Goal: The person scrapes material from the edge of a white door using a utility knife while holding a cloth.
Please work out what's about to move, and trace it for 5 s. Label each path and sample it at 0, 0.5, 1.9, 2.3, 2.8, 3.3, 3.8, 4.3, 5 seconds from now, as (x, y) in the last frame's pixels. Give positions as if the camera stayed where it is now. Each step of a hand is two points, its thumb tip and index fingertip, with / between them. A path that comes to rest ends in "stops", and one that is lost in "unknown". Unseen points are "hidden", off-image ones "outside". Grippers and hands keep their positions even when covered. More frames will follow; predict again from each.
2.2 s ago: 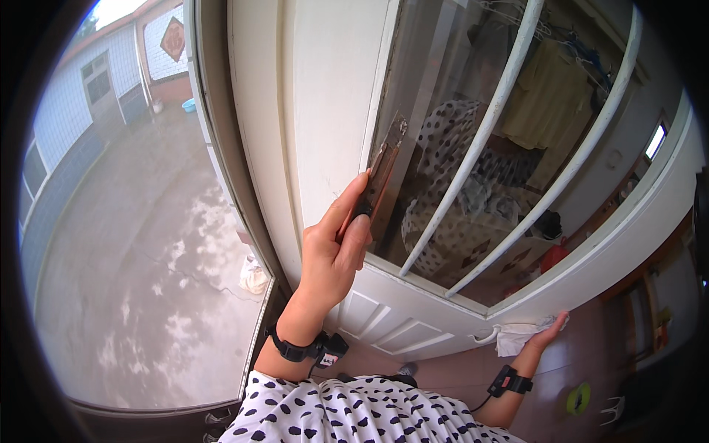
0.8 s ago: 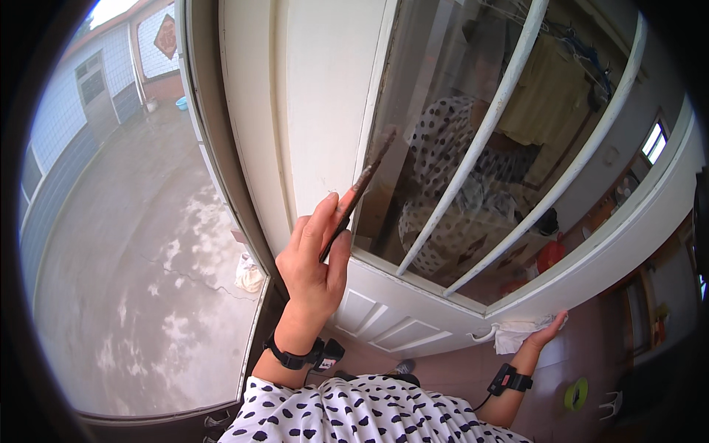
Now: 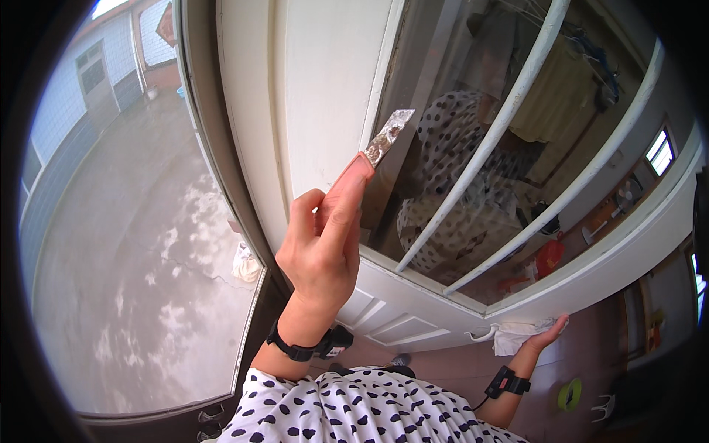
orange utility knife: (359, 172) (367, 171) (366, 151) (357, 149) (358, 158) (366, 175) (377, 165) (439, 189) (460, 178)
white cloth: (516, 337) (517, 338) (516, 336) (514, 336) (516, 336) (516, 337) (521, 335) (527, 334) (533, 330)
white door with barred window: (471, 224) (473, 228) (470, 222) (467, 221) (470, 223) (471, 224) (476, 223) (481, 221) (485, 217)
left hand: (345, 207)/(357, 178) (352, 210)/(364, 181) (355, 193)/(368, 161) (350, 193)/(360, 160) (352, 201)/(364, 166) (357, 215)/(370, 185) (367, 209)/(382, 177) (416, 230)/(442, 204) (436, 215)/(468, 188)

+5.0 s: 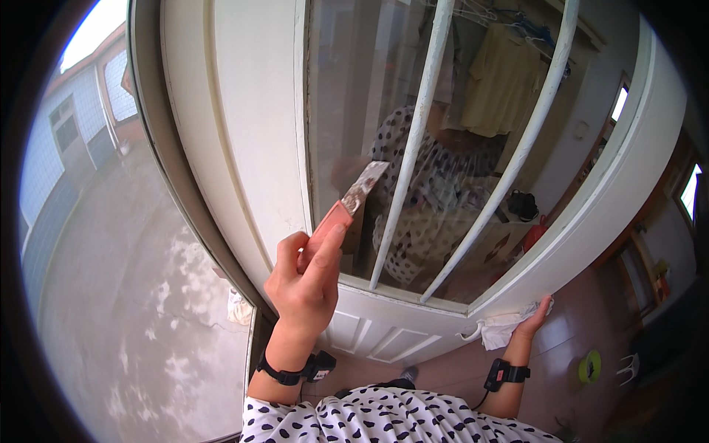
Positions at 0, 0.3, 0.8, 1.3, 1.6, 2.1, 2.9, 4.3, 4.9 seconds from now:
orange utility knife: (338, 216) (382, 143) (406, 82) (453, 15) (512, 177) (526, 163) (567, 115) hidden hidden
white cloth: (502, 329) (504, 327) (511, 330) (516, 334) (520, 327) (526, 319) (533, 321) (542, 330) (550, 336)
white door with barred window: (430, 229) (431, 226) (435, 223) (441, 222) (446, 219) (450, 212) (460, 209) (475, 209) (482, 210)
left hand: (328, 251)/(338, 226) (361, 196)/(383, 158) (377, 148)/(414, 96) (422, 78)/(470, 28) (466, 226)/(520, 191) (492, 198)/(535, 174) (536, 156)/(580, 129) unknown
right hand: (548, 297)/(544, 283) (551, 296)/(545, 284) (558, 298)/(553, 285) (561, 301)/(558, 288) (565, 295)/(561, 283) (568, 285)/(565, 273) (575, 286)/(570, 274) (583, 295)/(579, 282) (591, 298)/(588, 285)

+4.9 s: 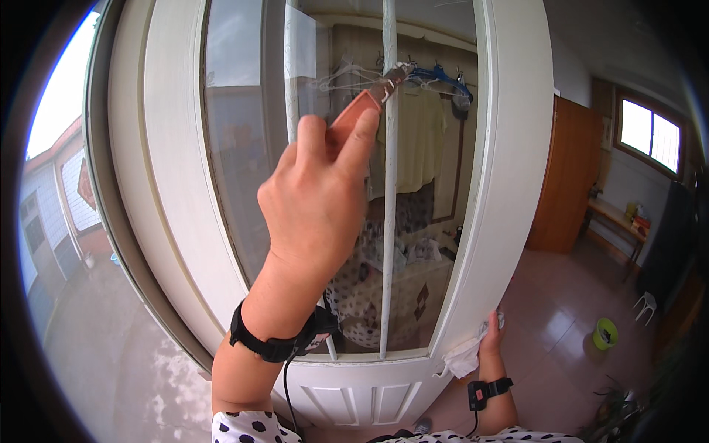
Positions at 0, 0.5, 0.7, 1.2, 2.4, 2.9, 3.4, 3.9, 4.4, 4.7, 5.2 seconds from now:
orange utility knife: (362, 106) (338, 47) (358, 67) (443, 5) (469, 23) (470, 101) (392, 339) (402, 323) (417, 282) stops
white cloth: (464, 357) (464, 362) (466, 362) (473, 359) (478, 357) (473, 358) (463, 342) (459, 333) (454, 327) (457, 325) (462, 327)
white door with barred window: (360, 281) (347, 281) (351, 279) (357, 278) (360, 280) (359, 283) (355, 268) (360, 272) (354, 267) stops
left hand: (336, 161)/(365, 115) (315, 107)/(345, 55) (332, 131)/(365, 76) (418, 46)/(440, 16) (448, 54)/(476, 30) (443, 148)/(471, 108) (376, 358)/(397, 341) (392, 340)/(403, 327) (404, 305)/(417, 286) (405, 299)/(421, 283) (406, 306)/(423, 287)
right hand: (492, 312)/(489, 302) (491, 318)/(488, 307) (496, 317)/(494, 307) (502, 313)/(499, 304) (505, 313)/(501, 305) (500, 315)/(497, 305) (486, 304)/(484, 295) (483, 298)/(480, 290) (478, 293)/(474, 286) (480, 291)/(477, 284) (484, 292)/(481, 284)

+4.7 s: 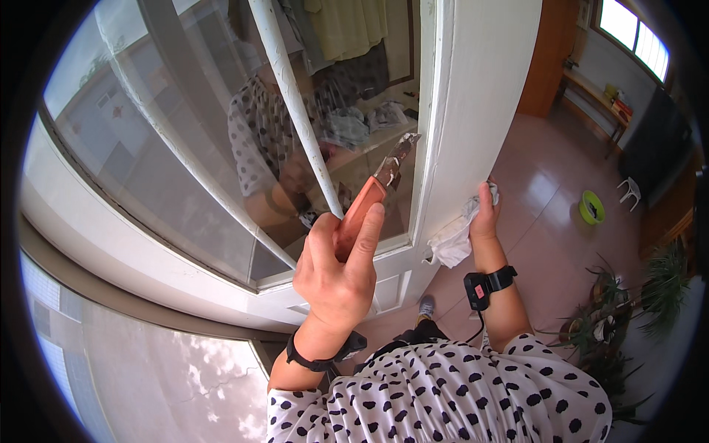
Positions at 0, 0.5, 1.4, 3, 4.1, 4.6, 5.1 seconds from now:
orange utility knife: (370, 194) (372, 206) (285, 254) (170, 302) (126, 354) (134, 358) (130, 347)
white cloth: (453, 240) (461, 243) (442, 257) (421, 288) (404, 323) (406, 323) (411, 313)
white door with barred window: (268, 181) (271, 180) (273, 195) (274, 226) (275, 251) (282, 255) (282, 247)
left hand: (352, 237)/(372, 206) (355, 252)/(378, 216) (286, 280)/(285, 261) (191, 322)/(167, 314) (149, 368)/(127, 361) (156, 370)/(136, 366) (153, 361)/(131, 354)
right hand: (483, 184)/(474, 170) (490, 185)/(481, 168) (475, 197)/(467, 183) (457, 228)/(449, 210) (439, 274)/(435, 250) (440, 281)/(435, 255) (447, 262)/(438, 242)

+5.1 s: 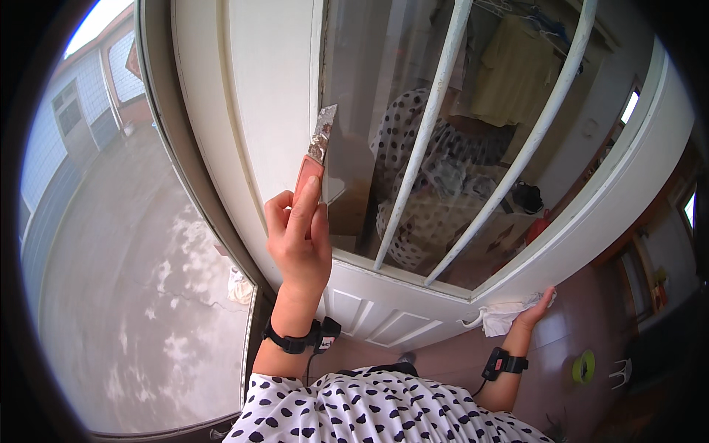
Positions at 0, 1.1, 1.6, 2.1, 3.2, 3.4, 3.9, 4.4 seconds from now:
orange utility knife: (310, 171) (278, 201) (284, 208) (264, 216) (270, 262) (273, 267) (242, 266) (244, 264)
white cloth: (502, 317) (494, 319) (497, 318) (490, 328) (479, 332) (477, 332) (469, 337) (453, 342)
white door with barred window: (438, 215) (431, 214) (434, 216) (428, 223) (426, 231) (425, 232) (418, 237) (409, 241)
left hand: (315, 208)/(312, 177) (282, 235)/(273, 208) (287, 241)/(279, 213) (269, 249)/(259, 224) (273, 285)/(266, 266) (275, 290)/(269, 272) (252, 286)/(238, 270) (257, 285)/(241, 269)
right hand: (553, 288)/(546, 276) (545, 292)/(541, 279) (548, 291)/(543, 278) (541, 301)/(536, 289) (528, 308)/(525, 294) (524, 310)/(522, 295) (517, 316)/(515, 299) (497, 323)/(502, 307)

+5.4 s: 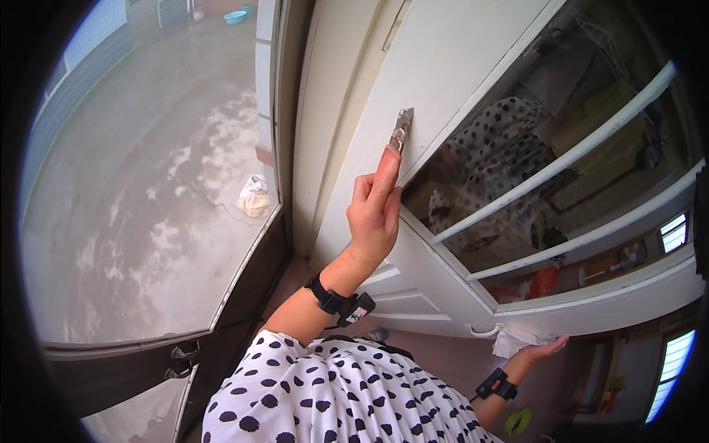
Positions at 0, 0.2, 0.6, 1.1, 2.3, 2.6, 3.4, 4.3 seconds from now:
orange utility knife: (390, 158) (389, 174) (390, 178) (391, 171) (392, 161) (377, 156) (338, 160) (337, 201)
white cloth: (515, 341) (515, 343) (515, 346) (514, 345) (514, 343) (514, 343) (514, 347) (551, 312)
white door with barred window: (518, 225) (519, 227) (519, 230) (519, 229) (516, 228) (514, 227) (516, 230) (546, 202)
left hand: (390, 194)/(393, 159) (392, 201)/(393, 169) (392, 208)/(394, 176) (393, 204)/(394, 172) (396, 190)/(396, 158) (383, 190)/(377, 157) (345, 187)/(336, 158) (345, 233)/(338, 200)
right hand: (568, 338)/(568, 324) (568, 340)/(568, 327) (566, 342)/(566, 328) (566, 344)/(565, 329) (566, 340)/(566, 326) (565, 341)/(565, 327) (566, 342)/(565, 329) (590, 300)/(588, 298)

